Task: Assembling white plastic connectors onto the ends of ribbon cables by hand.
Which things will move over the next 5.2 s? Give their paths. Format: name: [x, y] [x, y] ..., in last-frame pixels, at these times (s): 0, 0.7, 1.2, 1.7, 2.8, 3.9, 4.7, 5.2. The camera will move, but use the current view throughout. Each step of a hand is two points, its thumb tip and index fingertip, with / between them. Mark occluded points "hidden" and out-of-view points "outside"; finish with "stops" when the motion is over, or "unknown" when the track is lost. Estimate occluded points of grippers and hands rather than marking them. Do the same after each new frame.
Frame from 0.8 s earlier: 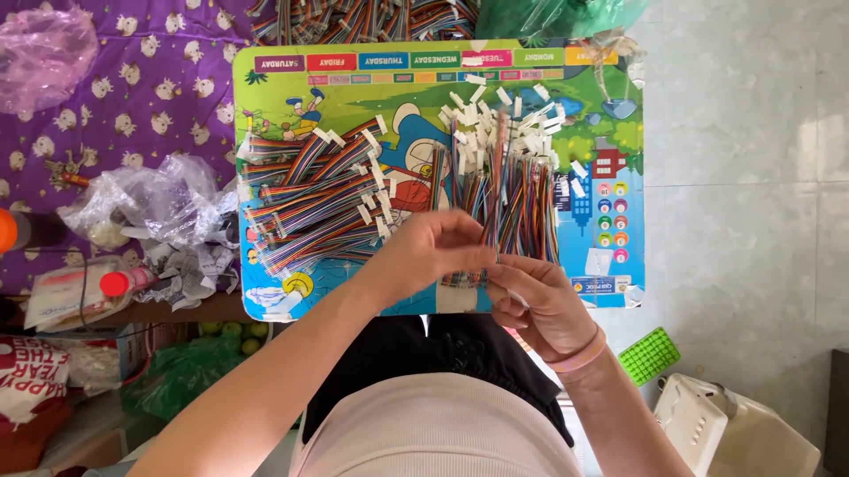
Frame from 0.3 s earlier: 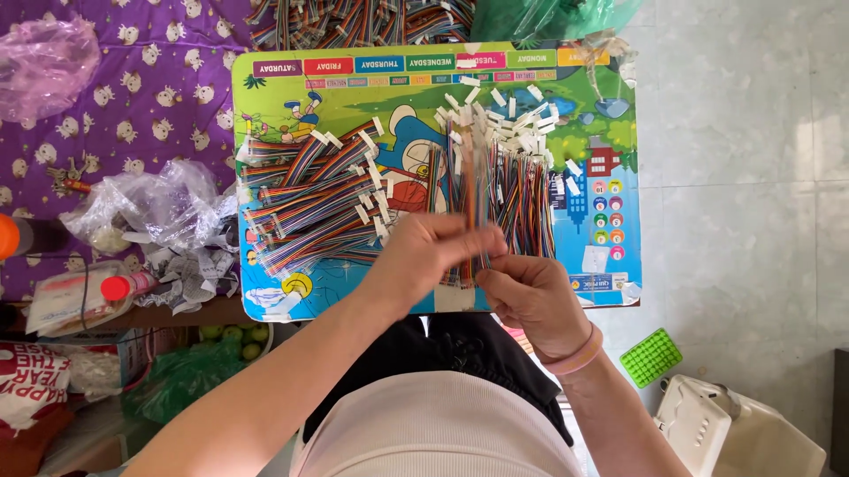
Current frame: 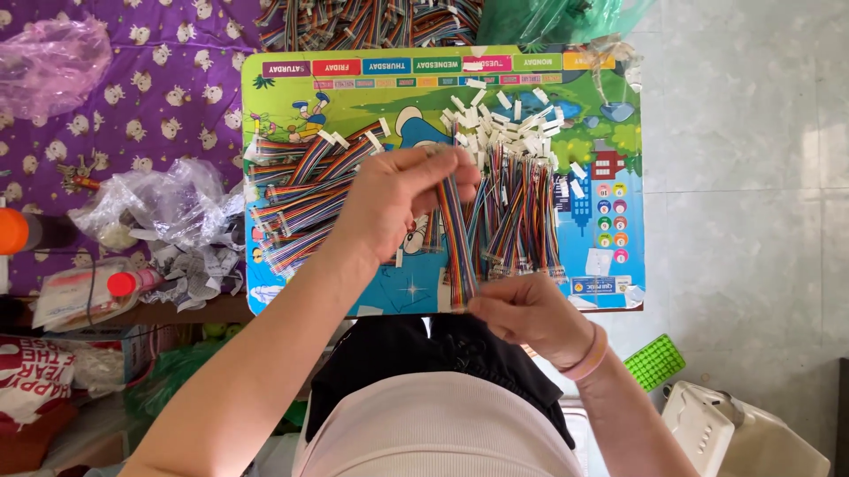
rainbow ribbon cable: [455, 232] [437, 291] [426, 295] [424, 292] [400, 286] [404, 294] [458, 272] [451, 263]
white plastic connector: hidden hidden [492, 241] [496, 267] [491, 279] [487, 271] [480, 273] [472, 262]
left hand: [456, 156]/[471, 161] [494, 244]/[488, 252] [483, 272]/[485, 284] [487, 273]/[489, 288] [468, 289]/[469, 300] [472, 283]/[468, 302] [463, 279]/[456, 308] [464, 272]/[449, 296]
right hand: [476, 305]/[466, 313] [498, 212]/[484, 218] [494, 244]/[482, 232] [493, 269]/[477, 252] [500, 284]/[486, 265] [488, 278]/[482, 266] [472, 278]/[472, 271] [467, 272]/[467, 261]

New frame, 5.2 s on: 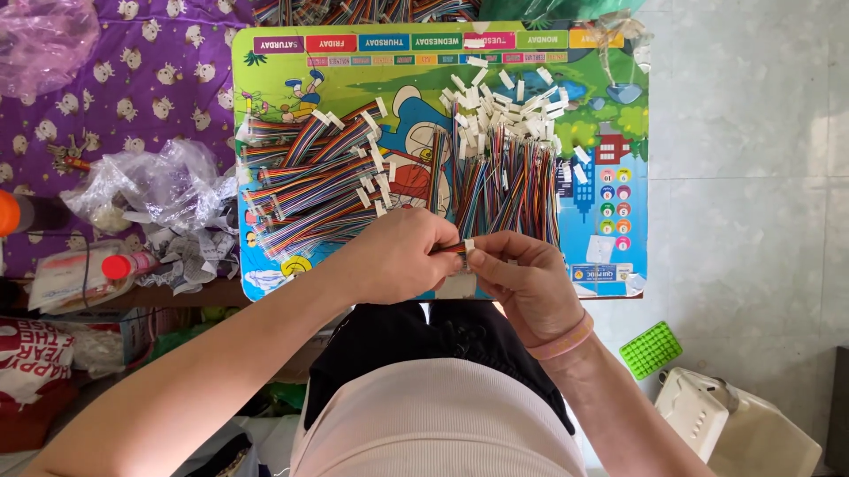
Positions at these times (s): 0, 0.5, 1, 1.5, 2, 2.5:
rainbow ribbon cable: [448, 249] [448, 246] [308, 186] [300, 197] stops
white plastic connector: [470, 249] [466, 246] [399, 208] [347, 180] stops
handful of white plastic connectors: hidden hidden [538, 248] [523, 233] [508, 218] [493, 203]
left hand: [460, 260]/[445, 284] [451, 250]/[433, 268] [373, 174]/[368, 161] [441, 194]/[426, 198] [426, 218]/[418, 196] [444, 199]/[434, 207]
right hand: [464, 259]/[464, 248] [464, 254]/[462, 244] [523, 208]/[504, 209] [477, 229]/[469, 226] [443, 190]/[445, 190] [489, 187]/[493, 189]

